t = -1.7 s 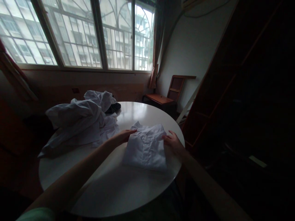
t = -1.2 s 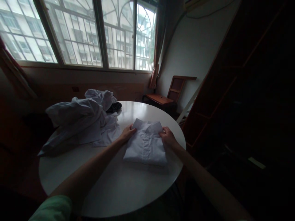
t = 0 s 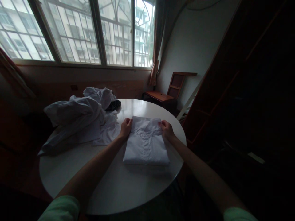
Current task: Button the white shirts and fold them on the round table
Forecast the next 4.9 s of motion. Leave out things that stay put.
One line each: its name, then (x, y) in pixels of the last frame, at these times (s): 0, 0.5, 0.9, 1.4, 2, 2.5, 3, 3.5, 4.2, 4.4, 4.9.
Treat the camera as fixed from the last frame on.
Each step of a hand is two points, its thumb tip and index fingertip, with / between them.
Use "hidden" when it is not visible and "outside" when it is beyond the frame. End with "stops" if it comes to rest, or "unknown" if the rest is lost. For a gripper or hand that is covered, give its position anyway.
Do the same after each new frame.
left hand: (132, 119)/(132, 123) (135, 121)/(132, 126) (133, 120)/(131, 125) (130, 120)/(132, 127) (130, 120)/(131, 126) (133, 120)/(132, 124) (134, 121)/(133, 122) (135, 124)/(135, 126) stops
right hand: (159, 123)/(160, 126) (158, 124)/(160, 127) (158, 123)/(160, 127) (158, 123)/(161, 129) (156, 127)/(157, 125) (155, 127)/(158, 125) (156, 126)/(159, 124) (160, 125)/(163, 129) (158, 124)/(160, 128) stops

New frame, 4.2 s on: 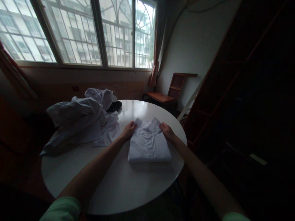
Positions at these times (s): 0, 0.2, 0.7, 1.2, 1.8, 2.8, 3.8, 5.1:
folded white collared shirt: (149, 141) (149, 141) (148, 141) (148, 139) (148, 141) (148, 143) (140, 135) (141, 136)
left hand: (137, 125)/(137, 125) (137, 124)/(137, 125) (137, 124)/(137, 125) (135, 122)/(135, 124) (136, 124)/(135, 126) (137, 129)/(140, 125) (120, 125)/(123, 124) (122, 122)/(124, 121)
right hand: (159, 125)/(160, 129) (159, 125)/(160, 129) (158, 125)/(159, 129) (158, 124)/(160, 128) (158, 126)/(159, 129) (158, 129)/(153, 122) (149, 118)/(148, 117) (152, 120)/(150, 120)

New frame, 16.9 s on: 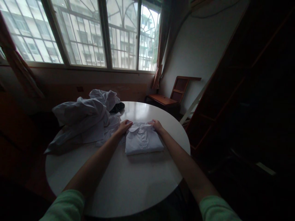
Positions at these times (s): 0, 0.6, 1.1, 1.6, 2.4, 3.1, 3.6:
folded white collared shirt: (143, 139) (143, 138) (142, 139) (142, 133) (145, 125) (141, 123) (139, 122)
left hand: (133, 123)/(131, 124) (131, 122)/(130, 123) (132, 122)/(131, 124) (130, 118)/(128, 118) (150, 136)/(154, 134) (148, 137)/(152, 129) (150, 134)/(148, 122)
right hand: (148, 123)/(150, 124) (149, 122)/(150, 122) (151, 124)/(152, 124) (155, 122)/(156, 122) (161, 122)/(162, 123) (154, 123)/(155, 121) (153, 119)/(151, 119)

